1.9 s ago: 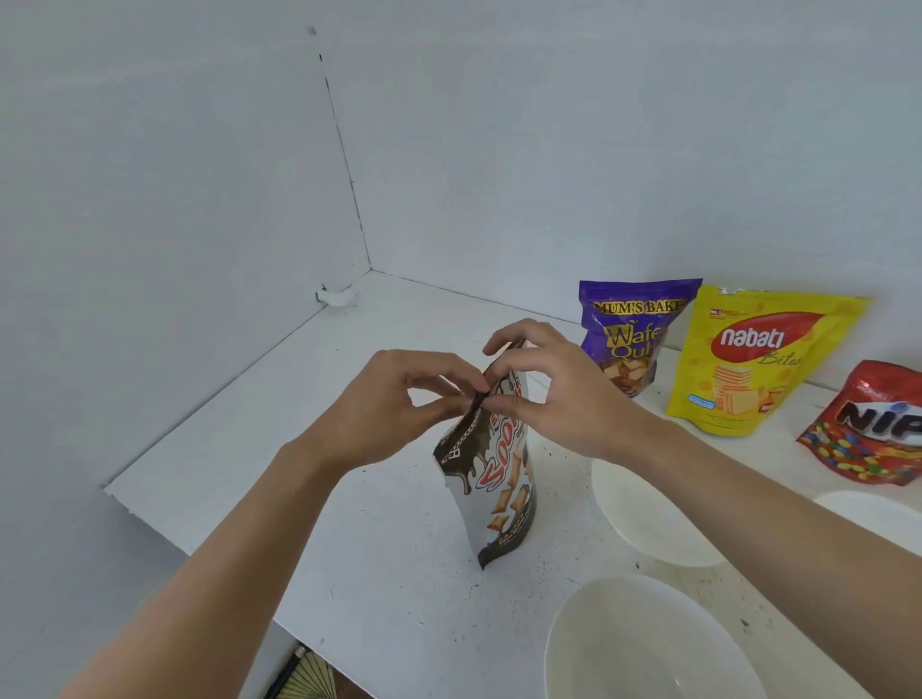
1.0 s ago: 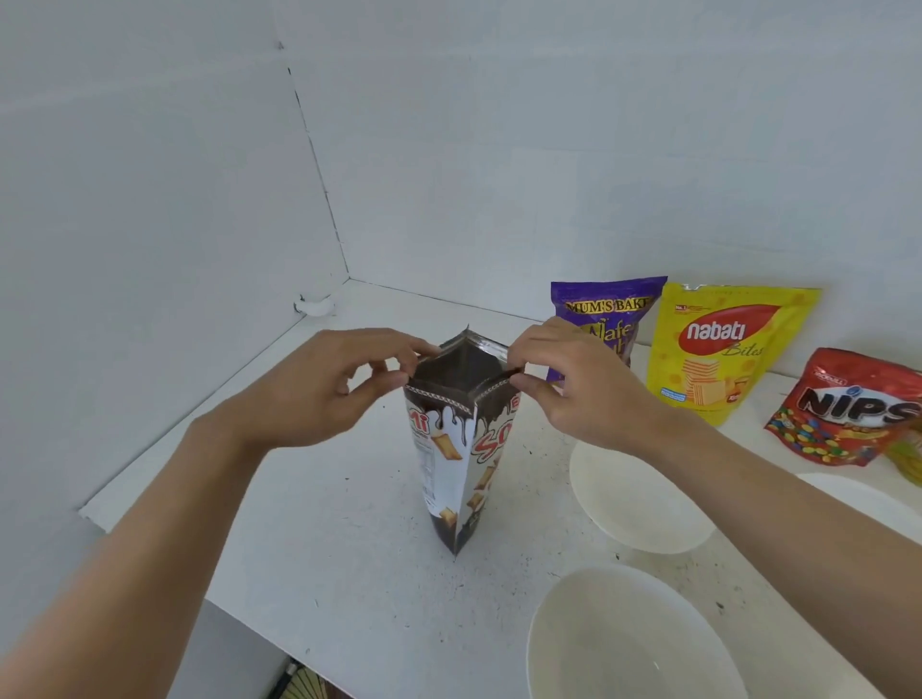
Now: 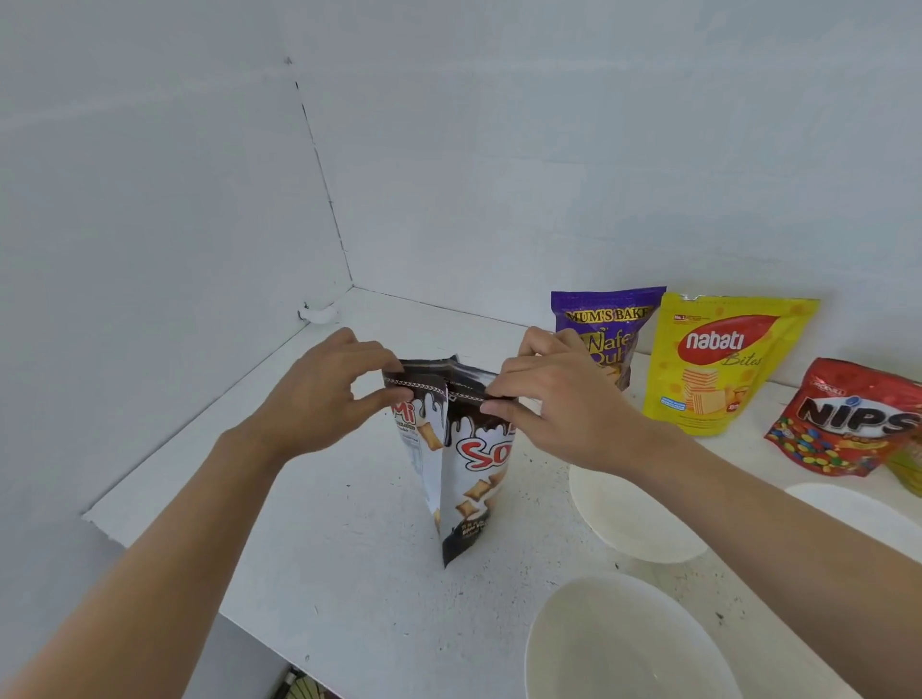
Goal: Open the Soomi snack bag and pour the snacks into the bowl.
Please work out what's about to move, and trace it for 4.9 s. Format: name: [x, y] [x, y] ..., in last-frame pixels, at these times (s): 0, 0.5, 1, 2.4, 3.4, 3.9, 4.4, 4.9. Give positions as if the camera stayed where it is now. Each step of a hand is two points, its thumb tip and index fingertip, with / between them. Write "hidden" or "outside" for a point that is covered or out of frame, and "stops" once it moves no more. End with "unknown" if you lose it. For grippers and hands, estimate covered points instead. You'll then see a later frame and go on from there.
white and brown Soomi snack bag: [457, 454] [449, 451] [444, 454] [490, 404] [542, 404] [544, 411] [551, 420] [557, 401]
brown pillow snacks: hidden hidden hidden hidden hidden hidden [663, 509] [674, 524]
left hand: [409, 387]/[400, 381] [404, 417]/[394, 368] [408, 472]/[410, 439] [410, 432]/[392, 390] [456, 377]/[448, 355] [475, 370]/[469, 345] [493, 373]/[489, 347] [497, 353]/[495, 327]
right hand: [483, 400]/[492, 406] [458, 408]/[436, 391] [432, 409]/[391, 406] [529, 317]/[518, 304] [614, 337]/[615, 327] [627, 379]/[641, 368] [633, 398]/[647, 388] [647, 375]/[657, 370]

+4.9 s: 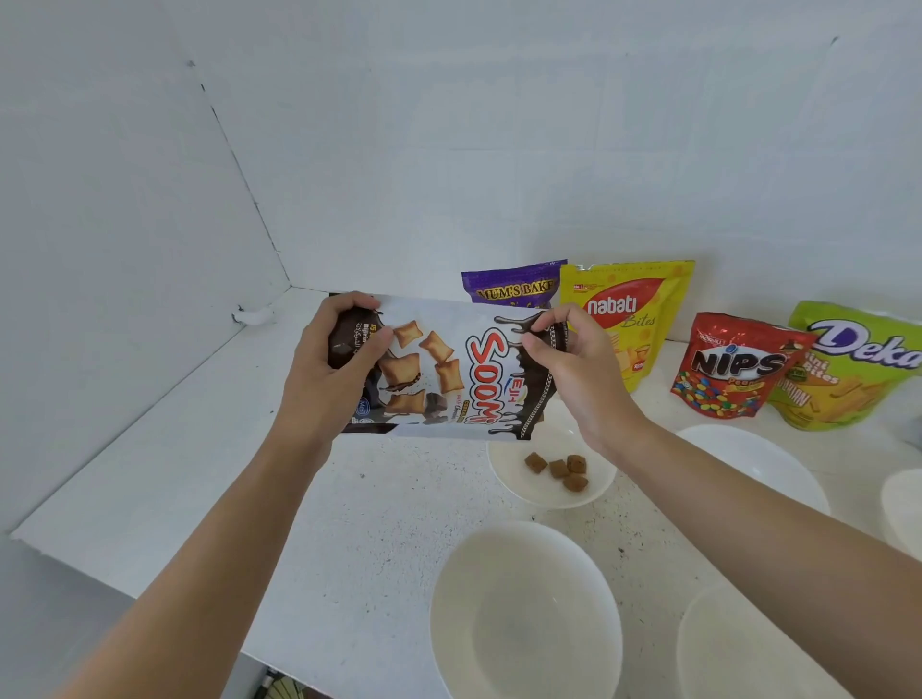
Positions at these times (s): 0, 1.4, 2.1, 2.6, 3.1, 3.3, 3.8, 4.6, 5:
white and brown Soomi snack bag: [445, 368] [475, 378] [463, 357] [480, 369] [493, 362] [499, 328] [509, 344] [476, 322] [461, 383]
left hand: [382, 327]/[376, 303] [432, 318]/[435, 290] [411, 293]/[412, 262] [456, 312]/[462, 268] [475, 332]/[488, 266] [462, 297]/[483, 223] [480, 308]/[505, 249] [406, 309]/[407, 266] [401, 402]/[362, 329]
right hand: [528, 338]/[536, 332] [549, 363]/[566, 362] [539, 339]/[558, 334] [553, 359]/[571, 362] [571, 352]/[584, 359] [577, 339]/[594, 337] [573, 362]/[591, 351] [536, 351]/[567, 323] [542, 352]/[536, 344]

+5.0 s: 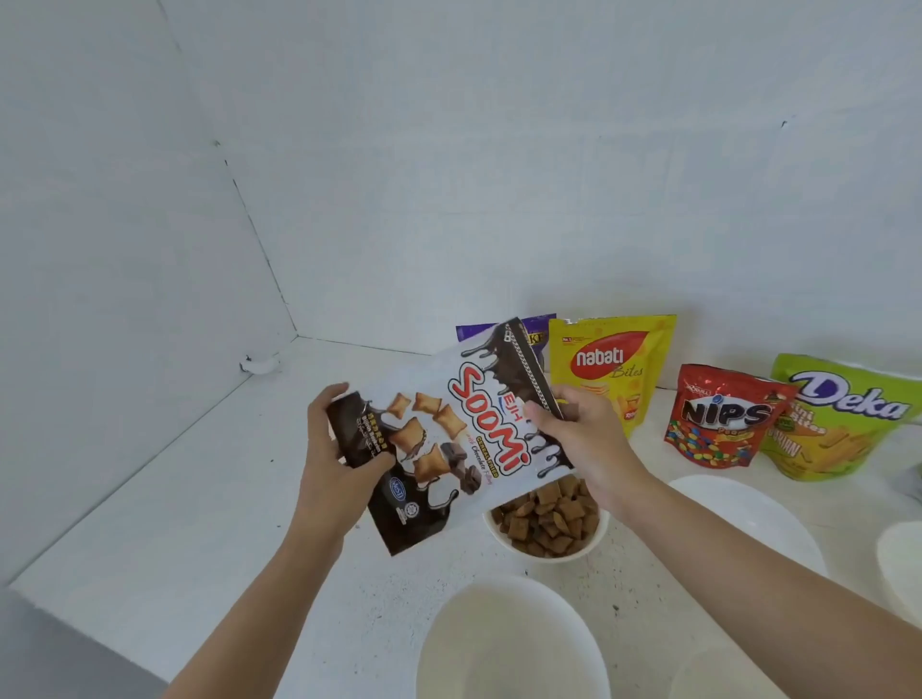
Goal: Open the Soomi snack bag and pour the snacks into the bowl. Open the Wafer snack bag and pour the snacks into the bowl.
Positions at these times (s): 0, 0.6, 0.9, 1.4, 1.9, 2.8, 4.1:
white and brown Soomi snack bag: [449, 435] [402, 431] [341, 467] outside outside outside hidden
left hand: [392, 454]/[356, 384] [344, 424]/[336, 414] [307, 396]/[287, 361] outside outside outside [487, 371]/[491, 351]
right hand: [527, 405]/[522, 398] [441, 361]/[435, 372] [362, 379]/[351, 390] outside outside outside [573, 376]/[572, 375]

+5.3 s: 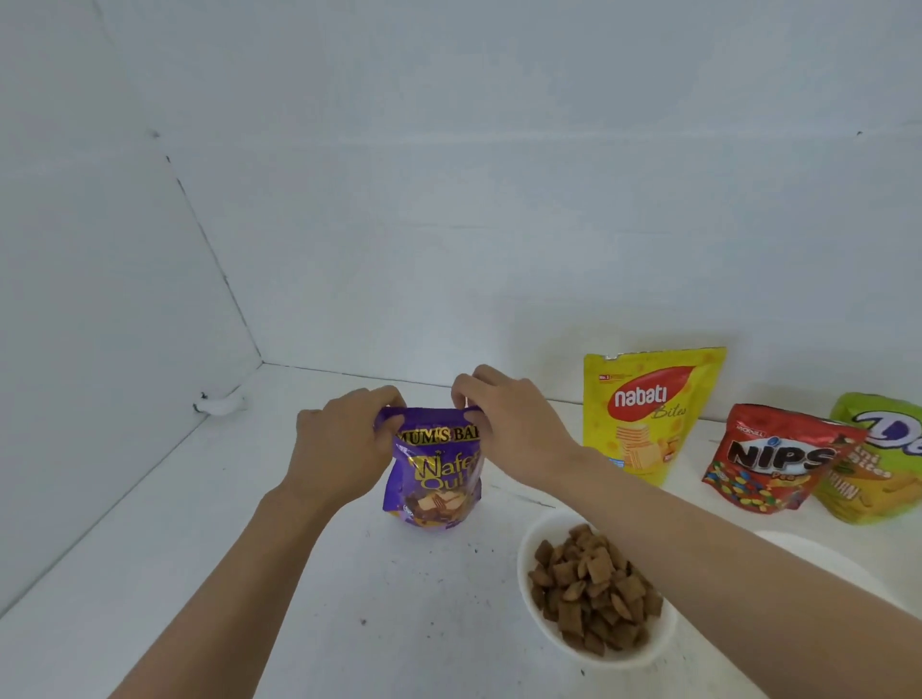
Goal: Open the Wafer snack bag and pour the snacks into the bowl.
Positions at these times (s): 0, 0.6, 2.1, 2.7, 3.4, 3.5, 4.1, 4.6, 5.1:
purple wafer snack bag: [435, 467] [410, 571] [408, 573] [409, 571] [400, 583] [398, 588] [386, 565] [384, 554] [392, 567]
left hand: [391, 407]/[397, 411] [374, 505]/[367, 518] [385, 512]/[379, 510] [389, 509]/[384, 505] [380, 513]/[380, 517] [383, 520]/[376, 508] [326, 494]/[316, 510] [334, 494]/[343, 484] [382, 512]/[374, 498]
right hand: [477, 414]/[462, 408] [429, 495]/[413, 499] [425, 500]/[413, 501] [418, 508]/[411, 504] [400, 511]/[396, 514] [401, 507]/[397, 513] [424, 505]/[424, 509] [407, 521]/[406, 519] [409, 527]/[409, 524]

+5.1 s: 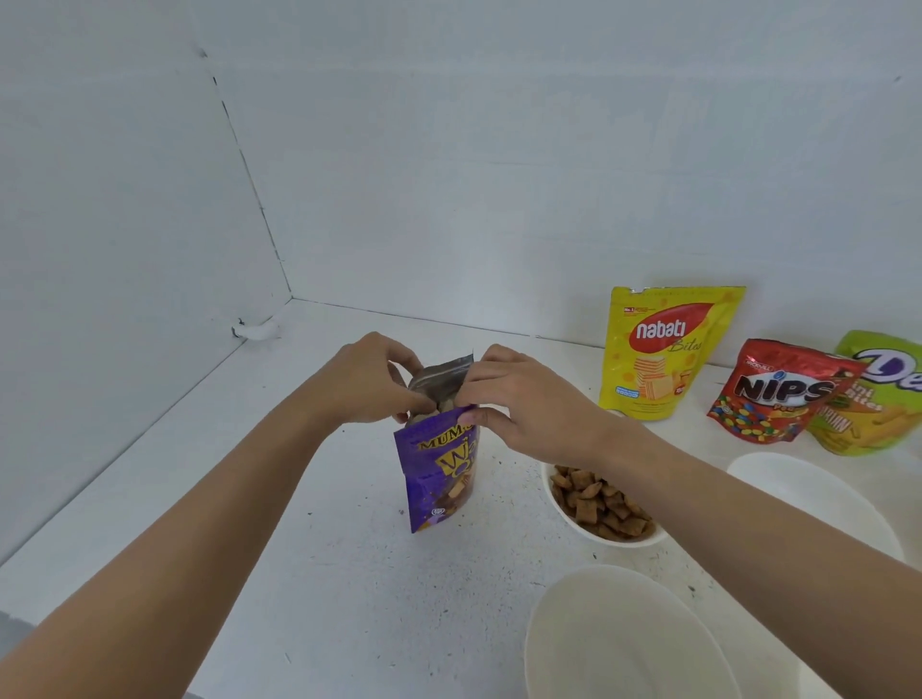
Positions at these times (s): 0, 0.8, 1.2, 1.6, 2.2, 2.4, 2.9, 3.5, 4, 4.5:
purple wafer snack bag: [439, 451] [450, 433] [451, 438] [454, 443] [452, 451] [450, 452] [443, 426] [491, 435] [528, 569] [542, 561]
left hand: [435, 402]/[427, 391] [398, 372]/[417, 384] [426, 371]/[427, 381] [412, 379]/[431, 392] [430, 452]/[439, 414] [423, 459]/[432, 417] [415, 451]/[416, 399] [434, 478]/[441, 453] [392, 555]/[408, 545] [400, 573]/[426, 538]
right hand: [460, 412]/[459, 412] [484, 392]/[492, 392] [476, 397]/[479, 400] [487, 388]/[495, 395] [462, 448]/[421, 434] [436, 415]/[424, 410] [428, 354]/[412, 336] [488, 328]/[468, 323] [580, 466]/[577, 462] [622, 438]/[622, 423]

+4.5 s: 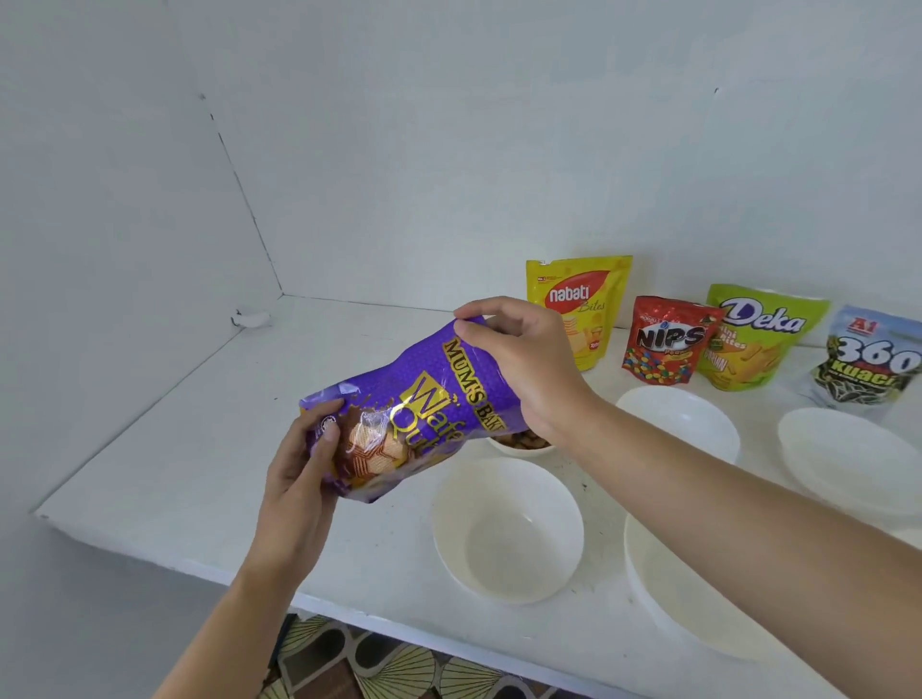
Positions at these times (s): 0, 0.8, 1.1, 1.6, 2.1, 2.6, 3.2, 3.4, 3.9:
purple wafer snack bag: [418, 412] [389, 438] [411, 442] [409, 444] [420, 442] [419, 431] [416, 418] [419, 421] [426, 413]
pale wafer cubes: hidden hidden hidden [519, 540] [514, 540] [514, 540] [505, 557] stops
left hand: [330, 429]/[347, 406] [326, 403]/[335, 394] [351, 399]/[358, 389] [345, 402]/[356, 393] [369, 390]/[380, 379] [366, 377]/[381, 364] [357, 355]/[374, 343] [367, 361]/[383, 347] [386, 351]/[402, 332]
right hand: [459, 327]/[458, 317] [460, 419]/[474, 402] [480, 439]/[495, 422] [479, 439]/[493, 424] [494, 445]/[502, 431] [499, 437]/[509, 423] [499, 419]/[512, 418] [499, 425]/[513, 425] [508, 423]/[527, 424]

